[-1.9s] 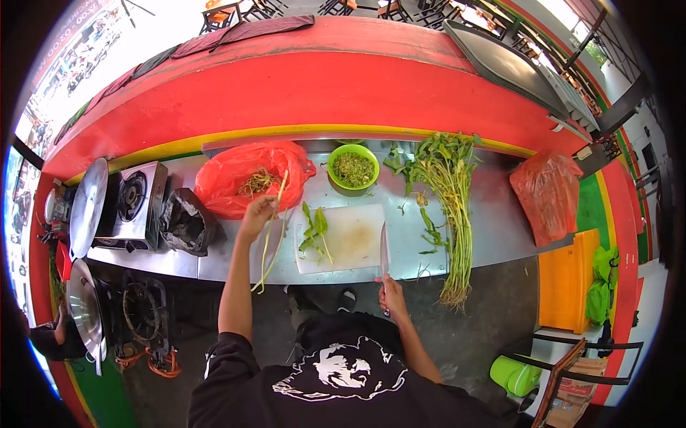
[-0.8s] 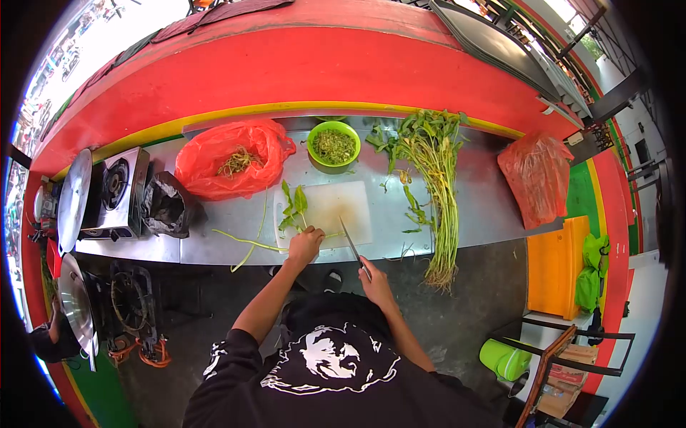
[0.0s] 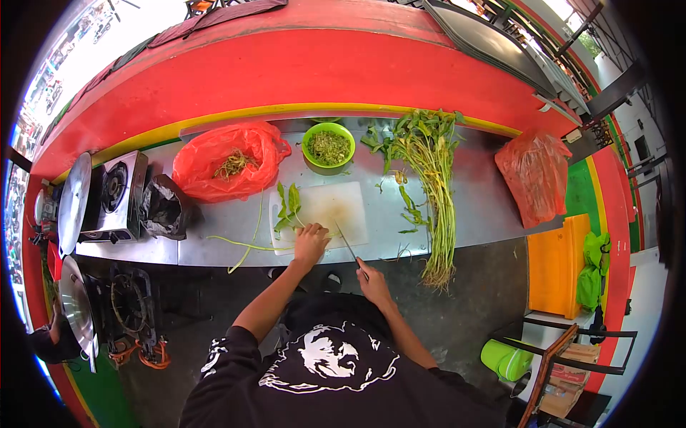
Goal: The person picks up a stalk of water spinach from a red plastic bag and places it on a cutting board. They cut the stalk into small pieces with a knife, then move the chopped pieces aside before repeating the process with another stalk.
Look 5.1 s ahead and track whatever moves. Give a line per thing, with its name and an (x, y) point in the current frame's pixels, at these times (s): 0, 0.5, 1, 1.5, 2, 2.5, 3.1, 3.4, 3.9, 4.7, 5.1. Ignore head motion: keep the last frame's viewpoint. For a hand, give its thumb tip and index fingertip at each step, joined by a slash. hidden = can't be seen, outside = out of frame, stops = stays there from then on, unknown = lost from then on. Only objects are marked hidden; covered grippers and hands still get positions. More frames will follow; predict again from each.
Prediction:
kitchen knife: (349, 248) (348, 247) (345, 241) (345, 241) (343, 237) stops
right hand: (357, 268)/(358, 254) (354, 263)/(355, 251) (352, 259)/(352, 246) (350, 258)/(351, 246) (346, 249)/(347, 238) (344, 246)/(345, 233) (347, 253)/(348, 241) (347, 253)/(347, 243) (345, 250)/(346, 239) stops

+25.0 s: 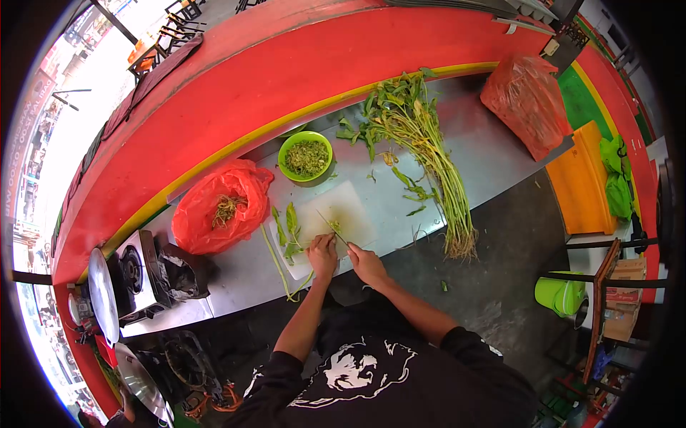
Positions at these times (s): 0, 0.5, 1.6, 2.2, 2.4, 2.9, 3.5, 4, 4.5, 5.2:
right hand: (349, 249)/(348, 242) (347, 253)/(347, 244) (354, 242)/(356, 235) (348, 251)/(349, 243) (345, 248)/(346, 241) (346, 249)/(346, 240) (343, 244)/(342, 234) stops

